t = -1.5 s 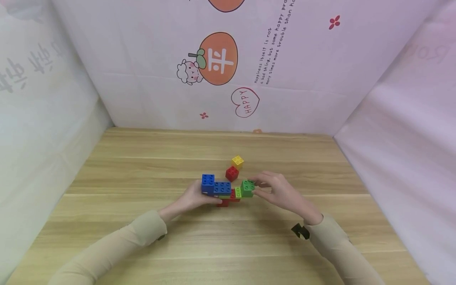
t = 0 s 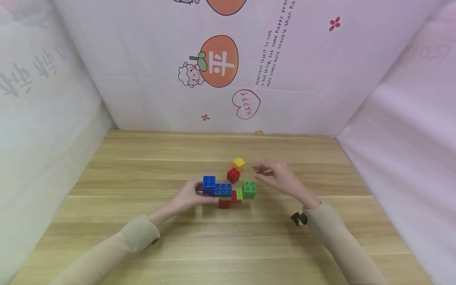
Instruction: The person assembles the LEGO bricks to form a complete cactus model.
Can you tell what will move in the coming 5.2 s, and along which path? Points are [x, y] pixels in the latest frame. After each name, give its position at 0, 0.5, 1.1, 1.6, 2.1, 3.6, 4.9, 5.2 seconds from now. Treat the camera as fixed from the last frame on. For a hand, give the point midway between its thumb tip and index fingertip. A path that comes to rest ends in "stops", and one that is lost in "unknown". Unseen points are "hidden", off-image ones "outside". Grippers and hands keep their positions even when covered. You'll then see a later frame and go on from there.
yellow square LEGO brick: [239, 164] [239, 164] [239, 164] [237, 163] [239, 164] [245, 166] [238, 171] [234, 175]
right hand: [257, 174] [255, 169] [250, 163] [246, 162] [246, 163] [253, 167] [246, 172] [243, 175]

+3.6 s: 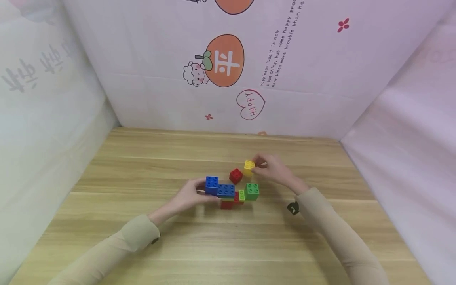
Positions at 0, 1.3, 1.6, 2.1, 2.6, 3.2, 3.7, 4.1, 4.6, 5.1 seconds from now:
yellow square LEGO brick: [249, 167] [242, 172] [239, 176] [233, 182] [231, 185] stops
right hand: [256, 168] [250, 174] [246, 177] [239, 182] [237, 184] stops

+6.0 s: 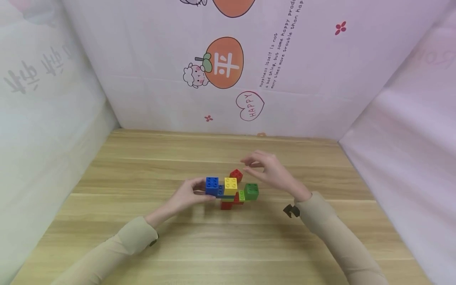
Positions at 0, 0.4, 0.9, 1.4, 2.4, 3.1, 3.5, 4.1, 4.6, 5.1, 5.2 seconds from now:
red square LEGO brick: [236, 176] [236, 176] [236, 176] [236, 176] [238, 176] [241, 170] [241, 167] [240, 167] [239, 168] [238, 172] [238, 172]

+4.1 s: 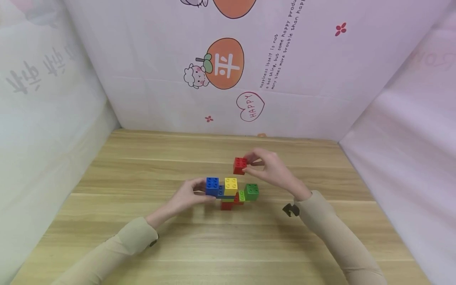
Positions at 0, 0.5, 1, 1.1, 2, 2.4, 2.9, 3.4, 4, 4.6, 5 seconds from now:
red square LEGO brick: [240, 166] [238, 168] [237, 171] [237, 172] [234, 176] stops
right hand: [248, 166] [247, 168] [245, 171] [245, 173] [242, 178] [241, 178] stops

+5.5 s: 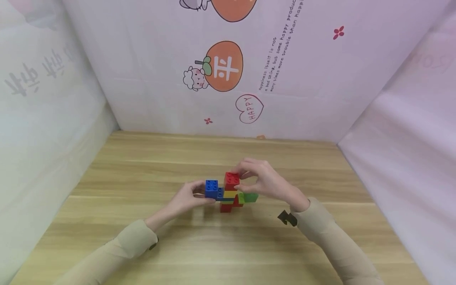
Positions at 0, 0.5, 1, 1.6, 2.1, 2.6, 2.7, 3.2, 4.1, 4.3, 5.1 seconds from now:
green square LEGO brick: [250, 196] [250, 196] [250, 196] [250, 196] [250, 196] [250, 196] [250, 196] [252, 194] [252, 193] [251, 191] [250, 184]
yellow square LEGO brick: [229, 194] [229, 194] [229, 194] [229, 194] [229, 194] [229, 194] [229, 194] [229, 194] [230, 191] [230, 189] [230, 179]
red square LEGO brick: [232, 181] [231, 181] [231, 180] [232, 181] [231, 180] [231, 180] [231, 180] [231, 180] [231, 178] [231, 175] [230, 164]
multicolored LEGO cactus model: [227, 199] [227, 199] [227, 199] [227, 199] [228, 199] [228, 199] [228, 199] [228, 199] [229, 198] [228, 196] [228, 188]
left hand: [218, 195] [218, 195] [218, 195] [218, 195] [218, 195] [219, 195] [219, 195] [218, 195] [218, 191] [218, 190] [217, 180]
right hand: [238, 182] [237, 182] [238, 182] [239, 182] [242, 181] [252, 186] [253, 188] [257, 192] [259, 192] [258, 190] [257, 182]

